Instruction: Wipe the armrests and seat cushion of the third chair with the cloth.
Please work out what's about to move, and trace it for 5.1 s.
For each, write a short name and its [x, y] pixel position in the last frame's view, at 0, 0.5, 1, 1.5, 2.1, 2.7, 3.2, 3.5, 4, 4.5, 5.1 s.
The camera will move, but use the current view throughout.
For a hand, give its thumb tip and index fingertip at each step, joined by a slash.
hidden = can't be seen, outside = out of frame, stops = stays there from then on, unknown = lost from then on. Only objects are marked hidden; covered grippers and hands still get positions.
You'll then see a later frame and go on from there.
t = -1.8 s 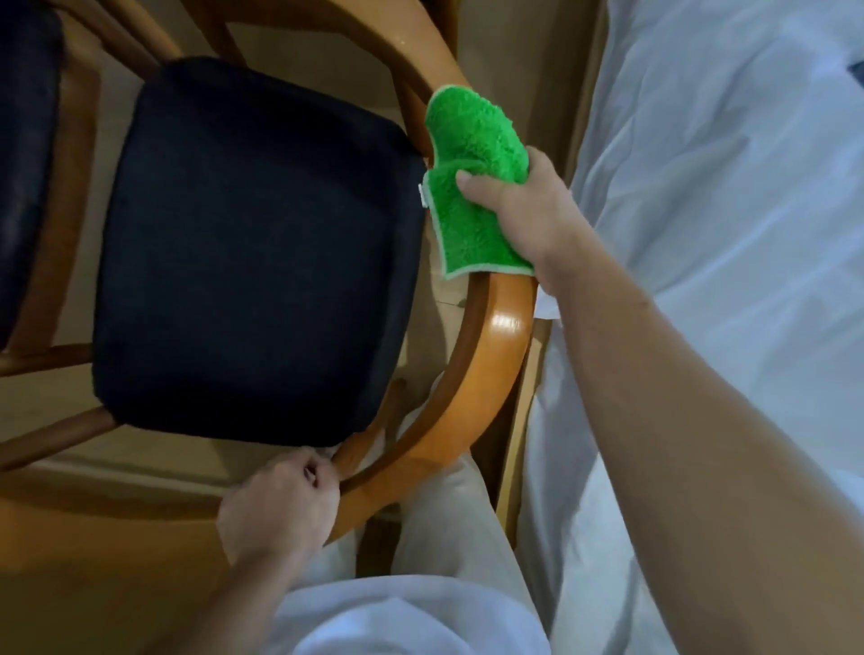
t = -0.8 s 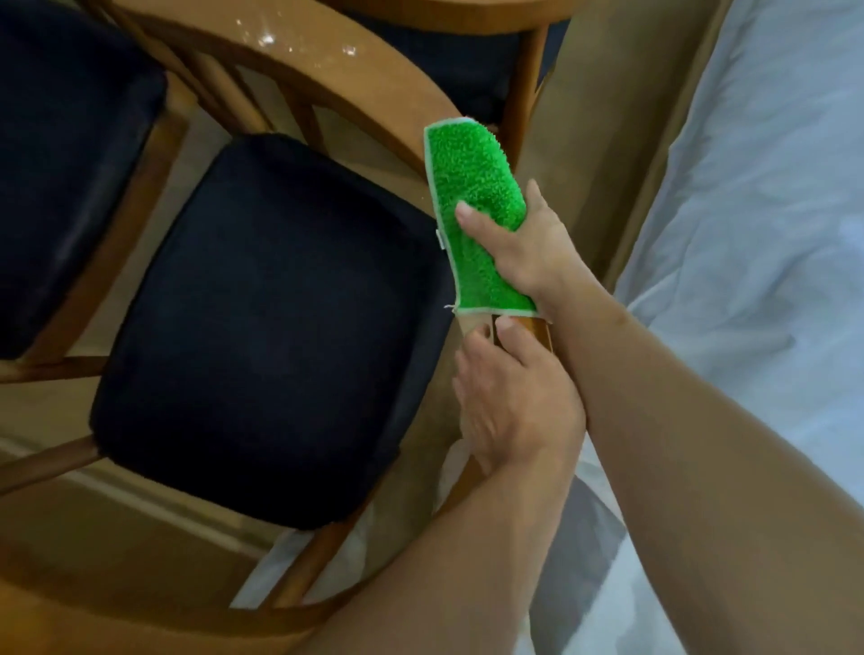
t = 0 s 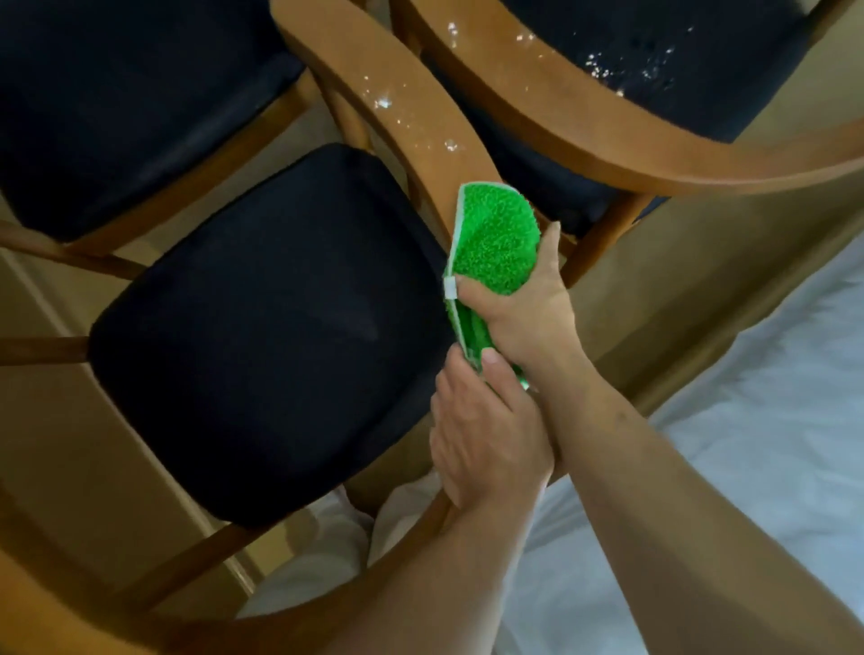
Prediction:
green cleaning cloth with white trim: [491, 267] [487, 241] [421, 144] [412, 154] [323, 67] [364, 121] [294, 66] [385, 139] [290, 60] [383, 138] [333, 226]
left hand: [487, 348]/[480, 345] [477, 329]/[494, 344] [474, 291]/[499, 330] [460, 321]/[489, 355] [398, 209]/[452, 240] [393, 213]/[447, 244] [383, 202]/[446, 239] [395, 213]/[438, 249] [387, 204]/[455, 243] [395, 208]/[441, 236] [316, 290]/[284, 298]
right hand: [453, 274]/[554, 213] [454, 257]/[507, 260] [383, 150]/[449, 114] [386, 171]/[440, 141] [283, 61]/[342, 13] [340, 139]/[382, 34] [264, 42]/outside [376, 178]/[414, 114] [255, 41]/[282, 1] [362, 166]/[401, 77] [325, 218]/[326, 164]

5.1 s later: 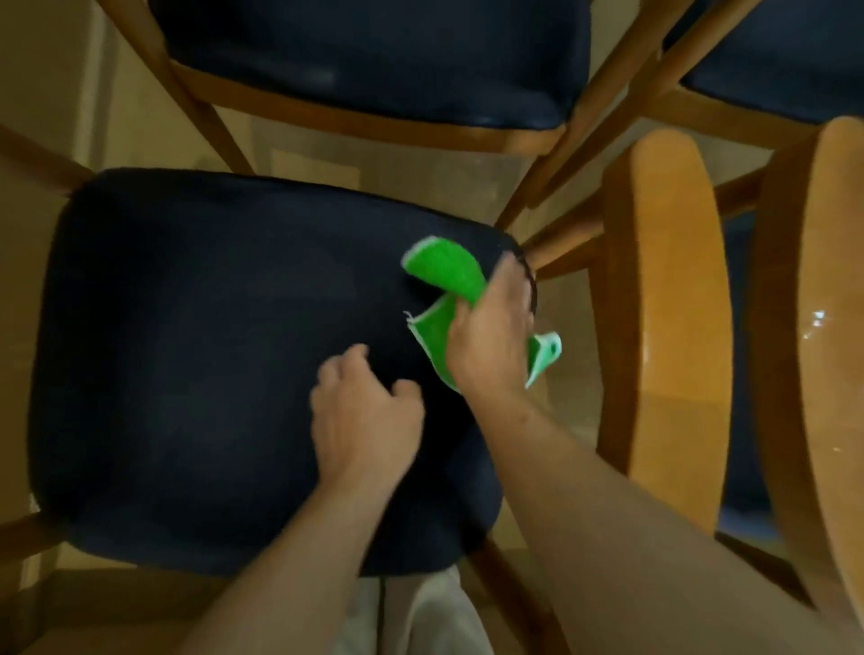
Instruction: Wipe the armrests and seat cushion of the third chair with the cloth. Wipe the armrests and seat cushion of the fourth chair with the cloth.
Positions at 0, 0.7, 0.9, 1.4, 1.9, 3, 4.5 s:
green cleaning cloth with white trim: [466, 311] [438, 245] [473, 315] [391, 344] outside [863, 334] [863, 535]
left hand: [401, 372]/[356, 339] [367, 418]/[269, 331] [369, 417]/[266, 331] [356, 390]/[297, 350] [863, 258]/[770, 310] [799, 280]/[772, 232] [812, 279]/[747, 235]
right hand: [467, 299]/[516, 250] [442, 249]/[473, 196] [475, 336]/[536, 296] [375, 356]/[416, 288] outside [814, 319]/[823, 252] [861, 561]/[805, 486]

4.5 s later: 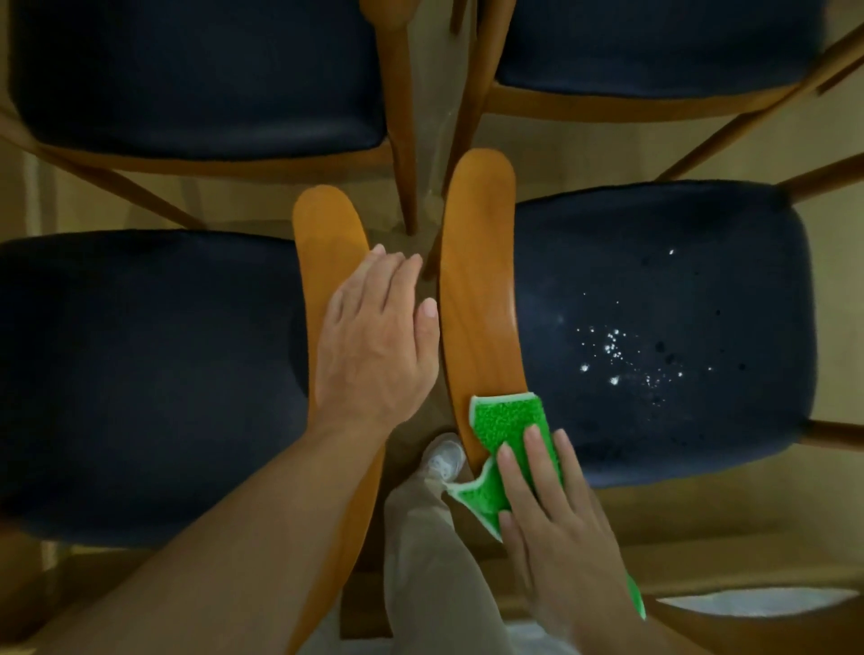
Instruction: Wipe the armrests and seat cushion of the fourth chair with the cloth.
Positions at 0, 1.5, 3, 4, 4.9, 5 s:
green cleaning cloth with white trim: [524, 479] [477, 184] [499, 380] [569, 540] outside outside
left hand: [424, 292]/[409, 255] [430, 293]/[423, 285] [427, 294]/[422, 332] [503, 415]/[505, 430] [657, 502]/[628, 513] [676, 518]/[643, 534]
right hand: [505, 499]/[502, 445] [461, 211]/[481, 149] [466, 395]/[481, 340] [535, 490]/[555, 468] [642, 604]/[638, 591] [735, 638]/[729, 617]

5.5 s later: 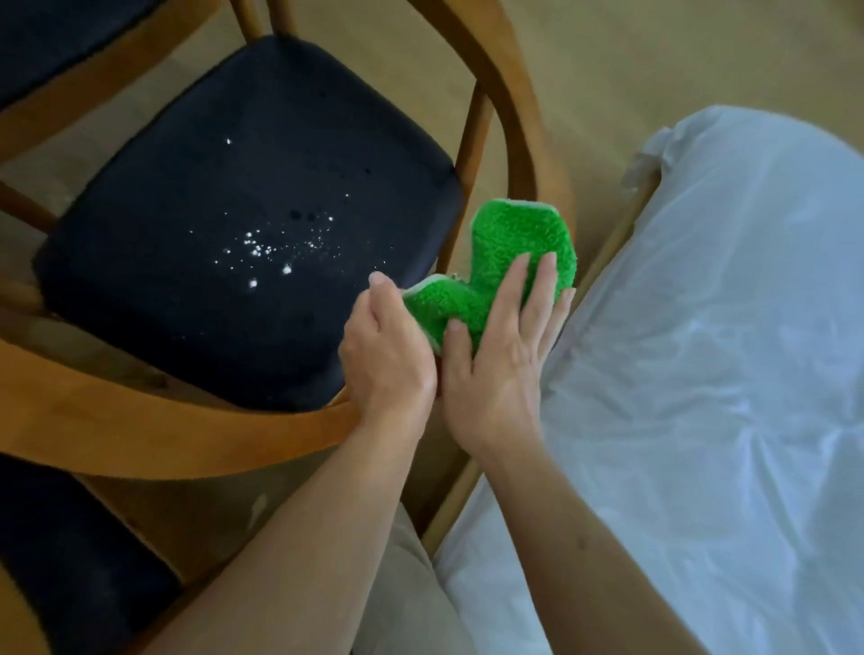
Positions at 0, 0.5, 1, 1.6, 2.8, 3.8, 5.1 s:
green cleaning cloth with white trim: [502, 281] [529, 202] [531, 235] [495, 73] outside outside outside
left hand: [372, 275]/[418, 291] [431, 292]/[437, 318] [423, 300]/[433, 329] [515, 149]/[515, 186] [456, 78]/[494, 87] [446, 58]/[478, 81] [448, 74]/[482, 72]
right hand: [461, 316]/[528, 253] [525, 199]/[567, 148] [516, 232]/[545, 193] [493, 73]/[513, 22] outside outside outside/[318, 2]

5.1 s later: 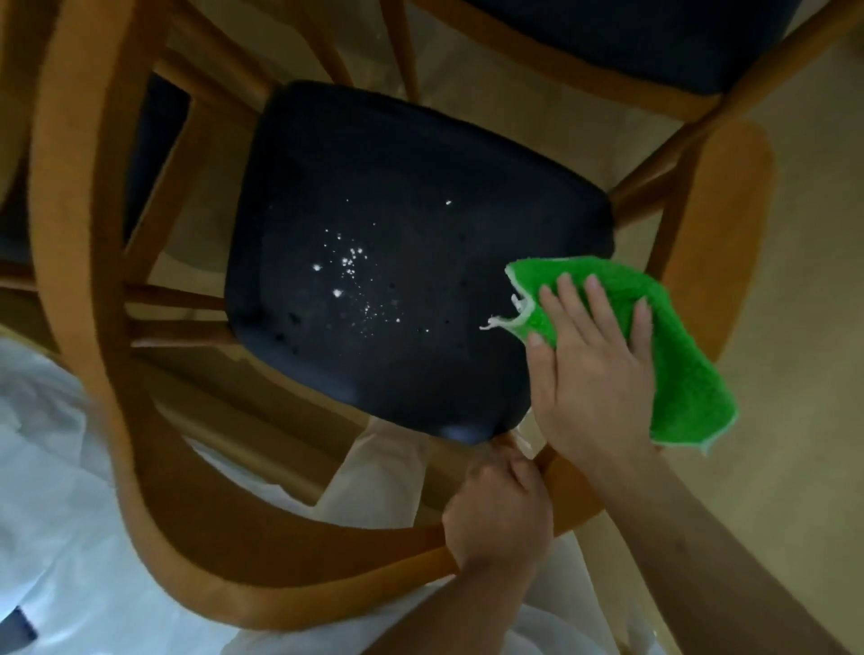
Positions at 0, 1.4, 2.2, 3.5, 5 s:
green cleaning cloth with white trim: [628, 344] [393, 301] [355, 288] [345, 254] [317, 194]
left hand: [514, 448]/[520, 490] [302, 338]/[241, 272] [286, 319]/[243, 269] [291, 320]/[242, 268] [277, 299]/[257, 288]
right hand: [535, 331]/[548, 289] [344, 332]/[332, 293] [316, 332]/[301, 294] [295, 268]/[295, 222] [268, 191]/[276, 146]

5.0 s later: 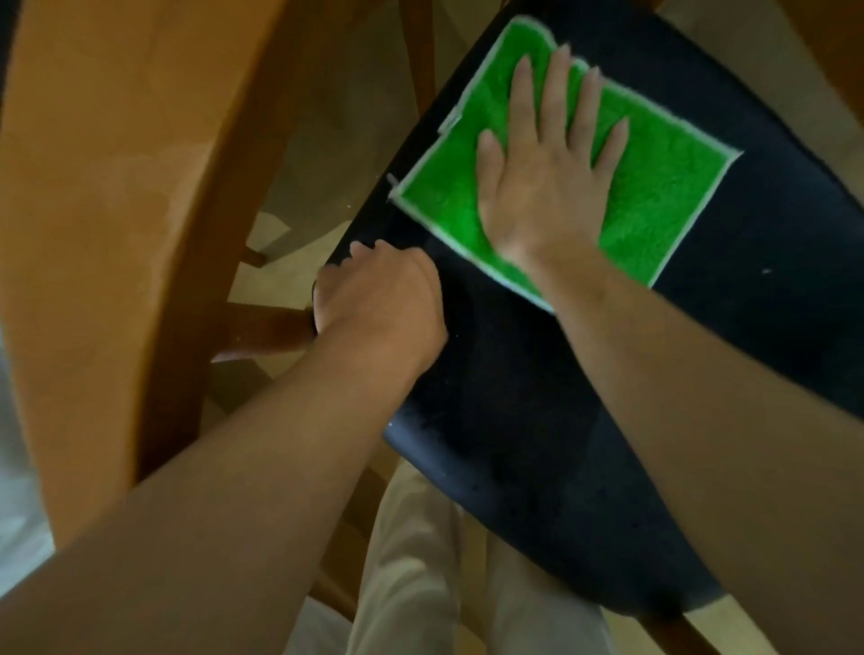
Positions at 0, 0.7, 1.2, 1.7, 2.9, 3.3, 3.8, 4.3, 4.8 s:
green cleaning cloth with white trim: [560, 173] [518, 183] [568, 107] [477, 378] [813, 295] [619, 490] [819, 423] [574, 506] [763, 339]
left hand: [423, 314]/[387, 282] [422, 234]/[389, 192] [408, 236]/[392, 213] [427, 230]/[393, 170] [609, 324]/[625, 245] [632, 411]/[652, 329] [606, 426]/[638, 349] [596, 462]/[591, 384] [536, 501]/[498, 419]
right hand: [489, 134]/[529, 64] [402, 167]/[422, 92] [503, 51]/outside [365, 400]/[359, 352] [841, 241]/outside [572, 452]/[638, 418] [854, 397]/outside [552, 480]/[583, 472] [697, 297]/[766, 245]

